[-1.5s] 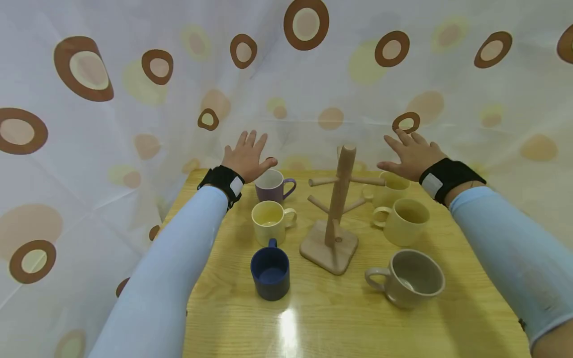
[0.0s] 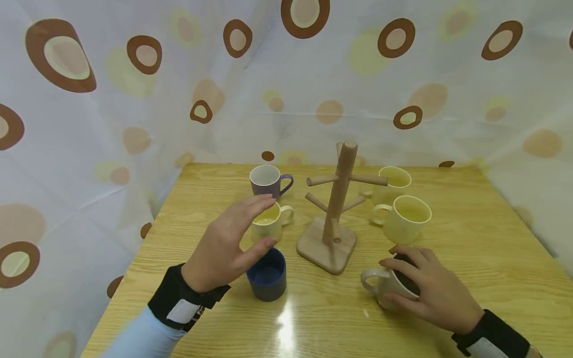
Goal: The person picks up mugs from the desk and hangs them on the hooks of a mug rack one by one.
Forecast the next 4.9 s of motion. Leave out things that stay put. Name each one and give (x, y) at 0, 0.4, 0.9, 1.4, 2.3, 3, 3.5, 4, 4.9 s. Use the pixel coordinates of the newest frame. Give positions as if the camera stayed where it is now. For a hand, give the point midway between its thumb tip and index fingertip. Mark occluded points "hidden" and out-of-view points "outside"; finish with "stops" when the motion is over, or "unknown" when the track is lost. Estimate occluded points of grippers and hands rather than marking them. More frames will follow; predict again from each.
large grey-beige mug: (394, 282) (362, 290) (343, 265) (335, 253) stops
pale yellow mug: (407, 219) (407, 219) (407, 219) (407, 219) (400, 223) (392, 222) (371, 211) (365, 219) (361, 223)
dark blue mug: (268, 275) (268, 275) (268, 275) (268, 275) (268, 275) (268, 275) (268, 275) (268, 275) (287, 257)
left hand: (281, 218) (326, 258) (319, 253) (317, 256) (314, 269) (312, 264) (311, 264) (311, 264) (298, 265)
right hand: (385, 275) (367, 260) (350, 238) (346, 231) (399, 205) (401, 207) (382, 201) (367, 208) (362, 214)

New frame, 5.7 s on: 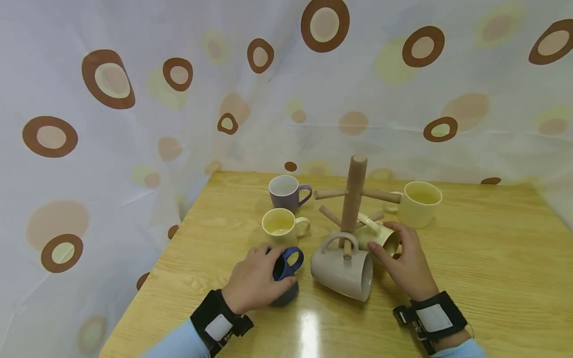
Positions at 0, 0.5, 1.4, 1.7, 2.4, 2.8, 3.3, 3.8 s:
dark blue mug: (283, 275) (298, 219) (320, 224) (324, 225) stops
left hand: (299, 258) (309, 206) (330, 209) (336, 216) (339, 221) stops
right hand: (381, 231) (381, 229) (383, 231) (382, 231) (383, 229) (384, 227) (408, 195) (411, 198)

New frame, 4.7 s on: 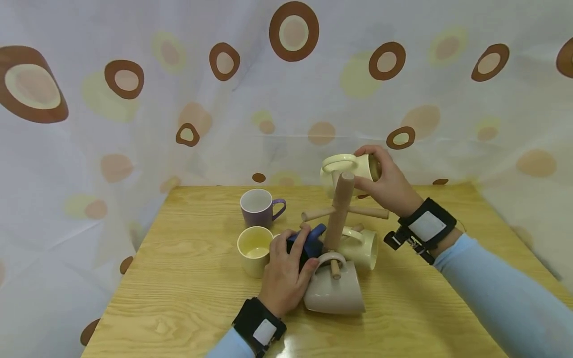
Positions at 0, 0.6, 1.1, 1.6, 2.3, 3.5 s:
pale yellow mug: (351, 173) (347, 198) (341, 204) (338, 204) (333, 202) (333, 202)
pale yellow mug: (255, 250) (255, 250) (255, 250) (255, 250) (262, 247) (286, 253)
left hand: (319, 240) (319, 239) (318, 239) (311, 234) (281, 244) (283, 223)
right hand: (358, 166) (355, 194) (353, 197) (352, 200) (372, 210) (402, 223)

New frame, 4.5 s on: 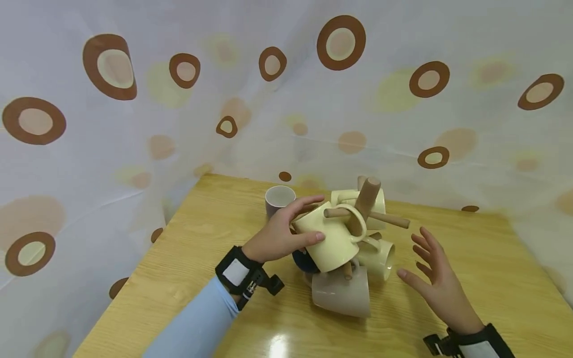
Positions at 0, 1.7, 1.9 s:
purple mug with white inside: (279, 202) (231, 202) (261, 231)
left hand: (329, 214) (232, 190) (265, 222)
right hand: (411, 245) (410, 247) (405, 277)

